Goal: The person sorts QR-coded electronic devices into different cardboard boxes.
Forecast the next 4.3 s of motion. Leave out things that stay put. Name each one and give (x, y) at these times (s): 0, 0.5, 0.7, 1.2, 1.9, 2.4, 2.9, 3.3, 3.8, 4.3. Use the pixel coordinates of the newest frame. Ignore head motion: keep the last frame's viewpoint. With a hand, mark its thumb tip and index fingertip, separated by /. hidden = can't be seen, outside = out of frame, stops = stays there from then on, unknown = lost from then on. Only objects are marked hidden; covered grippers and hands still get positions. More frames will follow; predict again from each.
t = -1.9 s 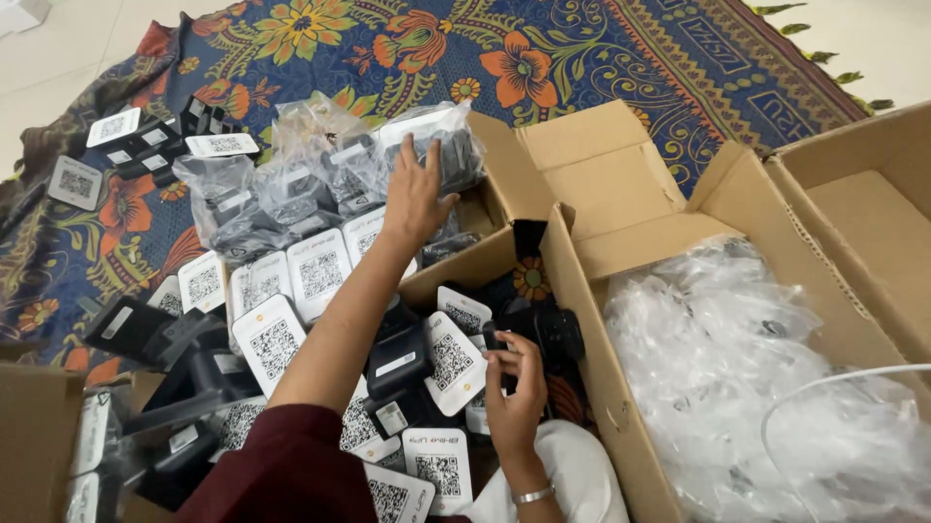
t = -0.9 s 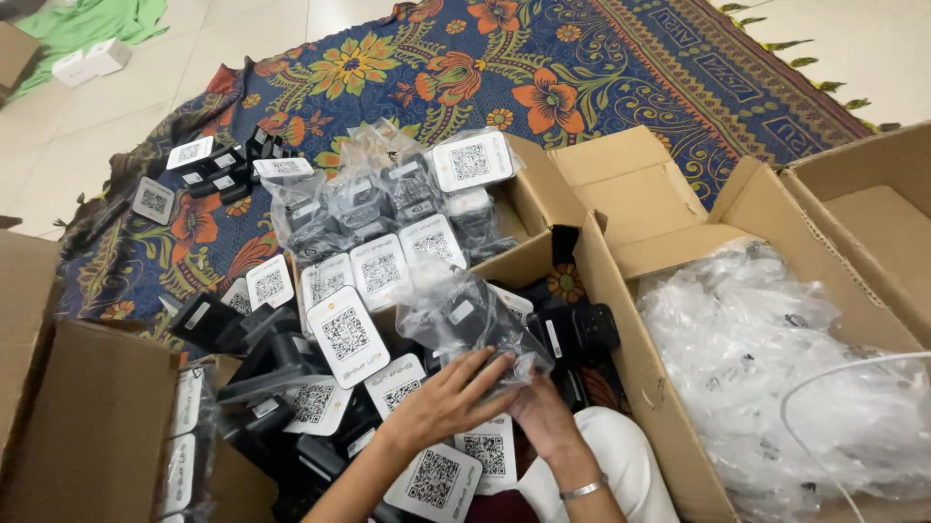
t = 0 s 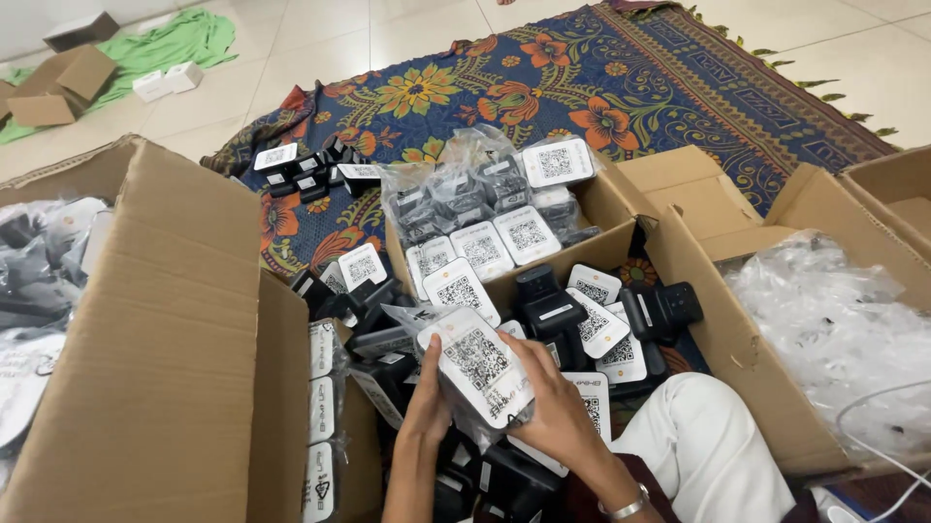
black QR-code device with white face: (477, 369) (497, 385) (504, 382) (497, 358) (557, 353) (530, 344) (508, 353) (515, 355) (510, 352) (522, 358)
clear plastic bag: (468, 366) (489, 378) (497, 378) (488, 368) (547, 369) (559, 370) (555, 355) (566, 357) (561, 345) (579, 360)
left hand: (435, 341)/(460, 336) (501, 406)/(499, 352) (510, 428)/(516, 359) (393, 349)/(432, 293) (541, 384)/(533, 379) (492, 343)/(467, 308) (495, 358)/(487, 337) (507, 361)/(497, 339) (500, 352)/(491, 332) (515, 356)/(492, 332)
right hand: (487, 423)/(500, 328) (507, 434)/(483, 357) (493, 435)/(473, 370) (492, 427)/(491, 368) (528, 411)/(526, 325) (574, 397)/(560, 367) (576, 375)/(573, 353) (578, 368)/(579, 340) (579, 356)/(574, 340) (599, 358)/(599, 335)

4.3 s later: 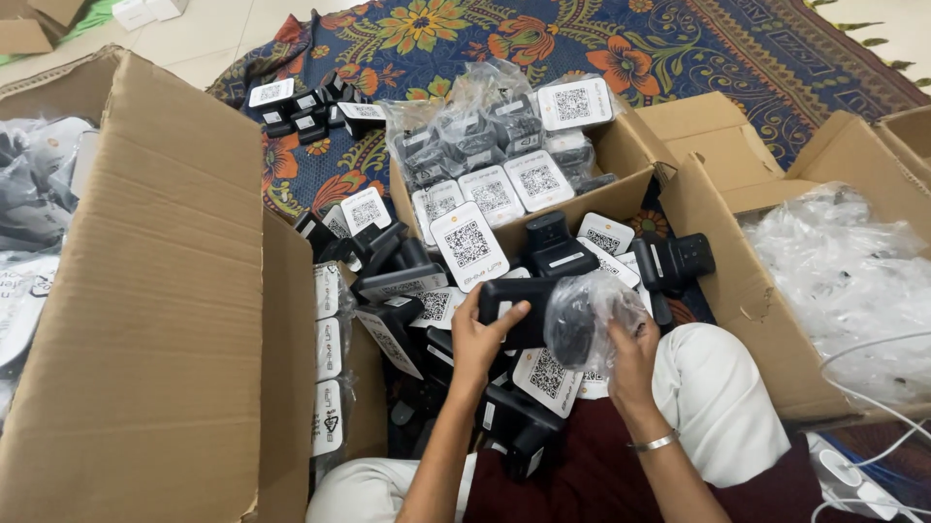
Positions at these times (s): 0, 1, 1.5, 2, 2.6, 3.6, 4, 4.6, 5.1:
black QR-code device with white face: (532, 312) (506, 307) (489, 328) stops
clear plastic bag: (591, 317) (602, 268) (653, 282) (754, 259) hidden hidden hidden hidden hidden
black QR-code device with white face: (573, 105) (573, 105) (573, 105) (573, 105) (573, 105) (582, 106) (547, 258) (565, 304) (587, 274)
clear plastic bag: (573, 105) (573, 105) (573, 105) (573, 105) (573, 105) (582, 106) (547, 258) (570, 296) (587, 274)
left hand: (528, 310)/(504, 285) (537, 348)/(544, 313) (643, 320)/(652, 266) (756, 284)/(761, 279) (642, 196)/(665, 186) (590, 136)/(560, 81) (549, 282)/(519, 231) (575, 313)/(631, 295) (512, 264)/(500, 263)
right hand: (611, 315)/(612, 293) (601, 307)/(603, 280) (633, 316)/(636, 303) (776, 319)/(814, 312) (709, 239)/(729, 232) (591, 226)/(611, 208) (606, 249)/(612, 232) (613, 325)/(589, 299) (588, 319)/(641, 256)

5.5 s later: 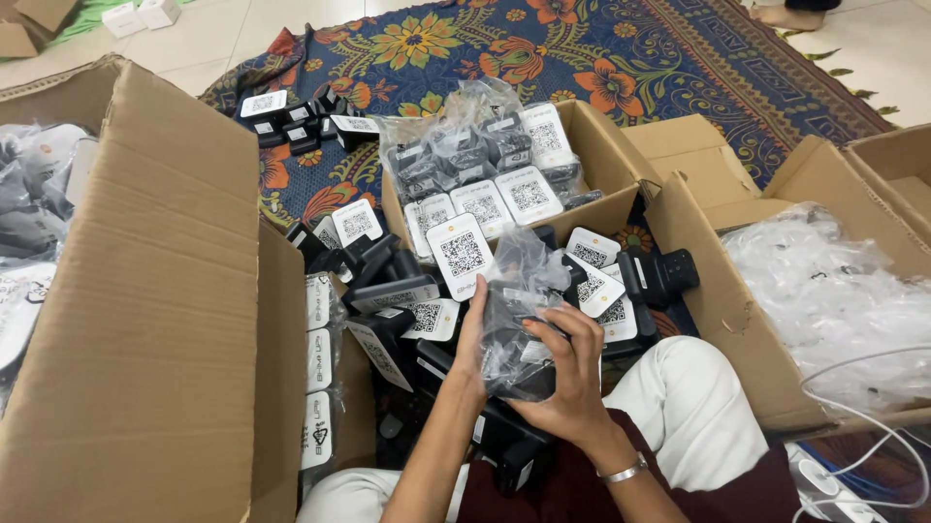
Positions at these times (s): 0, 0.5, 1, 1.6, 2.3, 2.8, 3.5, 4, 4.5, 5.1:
black QR-code device with white face: (519, 331) (505, 323) (581, 306) (602, 327) (552, 330) (544, 318) (539, 314) (546, 321) (516, 311) (602, 255)
clear plastic bag: (521, 312) (508, 314) (580, 301) (599, 324) (566, 316) (552, 308) (578, 304) (604, 330) (655, 320) (674, 314)
left hand: (478, 275)/(530, 282) (462, 272)/(510, 270) (570, 319)/(588, 323) (575, 351)/(564, 364) (522, 302)/(523, 298) (490, 289)/(500, 291) (480, 287)/(497, 293) (503, 296)/(520, 298) (483, 311)/(503, 311) (559, 263)/(563, 264)
right hand: (500, 387)/(530, 323) (493, 389)/(530, 308) (562, 349)/(603, 278) (601, 342)/(605, 309) (620, 316)/(605, 293) (560, 326)/(591, 276) (619, 308)/(608, 290) (611, 322)/(597, 308) (655, 313)/(652, 306) (696, 322)/(681, 306)

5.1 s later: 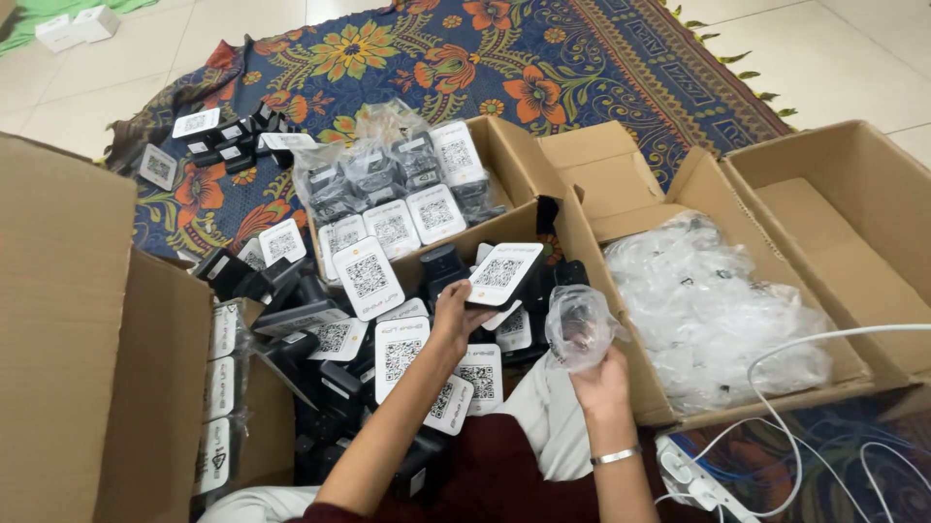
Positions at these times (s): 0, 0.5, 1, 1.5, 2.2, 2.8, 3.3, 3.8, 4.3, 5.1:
black QR-code device with white face: (505, 273) (540, 250) (532, 261) (530, 255) (544, 265) stops
clear plastic bag: (579, 325) (635, 300) (616, 292) hidden hidden hidden hidden hidden hidden hidden
black QR-code device with white face: (416, 161) (416, 161) (416, 161) (416, 161) (416, 161) (398, 157) (402, 243) (402, 366) (357, 380) (382, 383)
clear plastic bag: (416, 158) (416, 158) (416, 158) (416, 158) (416, 158) (396, 151) (395, 236) (407, 369) (360, 387) (389, 392)
left hand: (466, 283)/(473, 282) (521, 265)/(513, 254) (515, 279)/(506, 277) (511, 285)/(494, 274) (448, 231)/(433, 215) (416, 194)/(419, 166) (410, 267)/(391, 243) (366, 377)/(377, 356) (330, 394)/(351, 367) (348, 389)/(373, 370)
right hand: (597, 332)/(584, 317) (650, 332)/(680, 304) (588, 296)/(588, 313) (598, 304)/(586, 294) (461, 300)/(455, 244) (450, 291)/(446, 243) (463, 283)/(465, 256) (517, 320)/(498, 322) (470, 356)/(453, 346) (476, 385)/(463, 357)

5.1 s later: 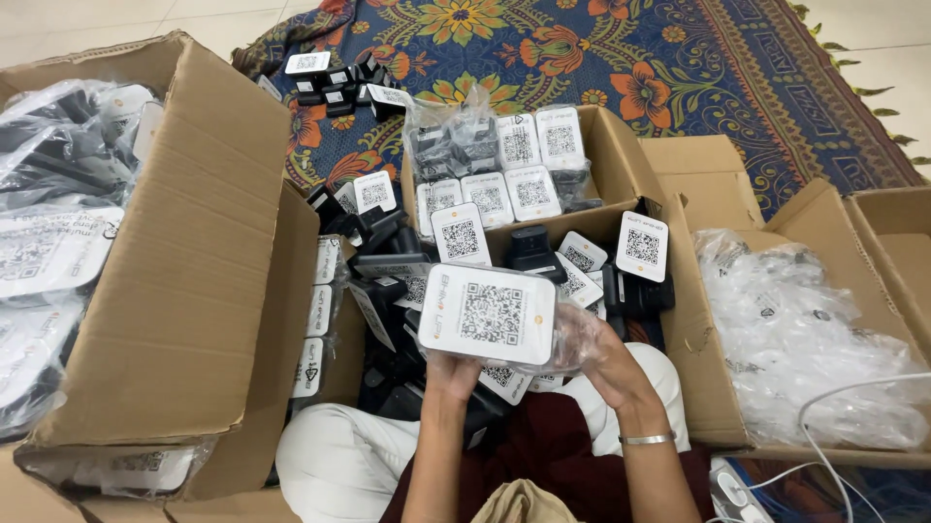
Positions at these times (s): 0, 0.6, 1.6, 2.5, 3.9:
black QR-code device with white face: (489, 314) (534, 321) (567, 255) (584, 260) (584, 260)
clear plastic bag: (506, 318) (537, 315) (471, 288) (563, 293) (731, 310)
left hand: (440, 319)/(462, 307) (484, 299)/(478, 290) (393, 307)/(397, 302) (538, 300)/(538, 275) (656, 300)/(643, 278)
right hand: (577, 334)/(561, 310) (579, 315)/(570, 320) (574, 277)/(586, 265) (549, 323)/(535, 279) (711, 338)/(696, 327)

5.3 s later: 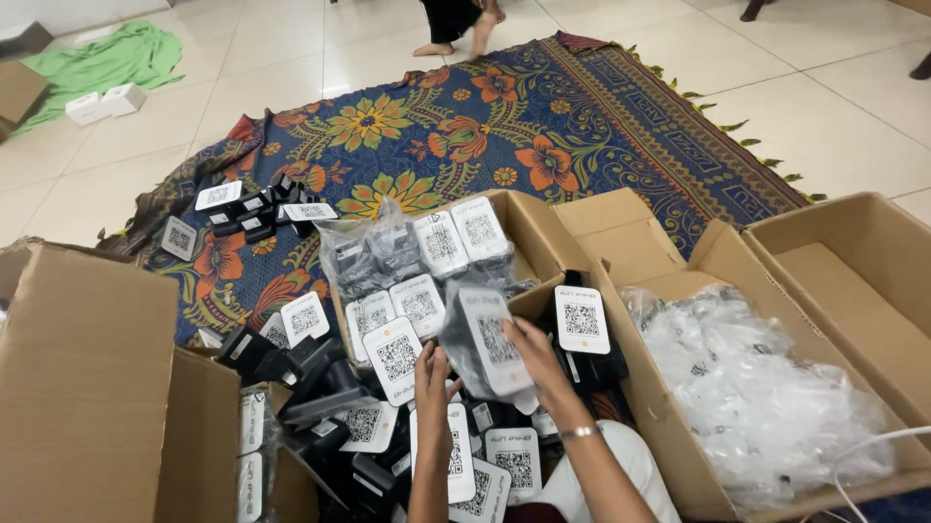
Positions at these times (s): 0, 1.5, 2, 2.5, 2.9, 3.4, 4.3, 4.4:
black QR-code device with white face: (490, 341) (426, 448) (408, 444) (412, 447) (427, 437) (489, 417) (552, 412) (566, 387)
clear plastic bag: (486, 341) (413, 439) (409, 443) (404, 444) (419, 434) (467, 409) (409, 437) (396, 436)
left hand: (438, 355)/(430, 343) (360, 455)/(386, 409) (346, 477)/(368, 421) (339, 486)/(366, 426) (353, 476)/(376, 423) (406, 432)/(403, 395) (325, 454)/(346, 437) (308, 469)/(330, 449)
right hand: (506, 326)/(493, 326) (499, 446)/(488, 433) (530, 417)/(529, 416) (497, 460)/(475, 438) (504, 438)/(485, 420) (526, 421)/(515, 395) (581, 395)/(559, 396) (599, 384)/(577, 374)

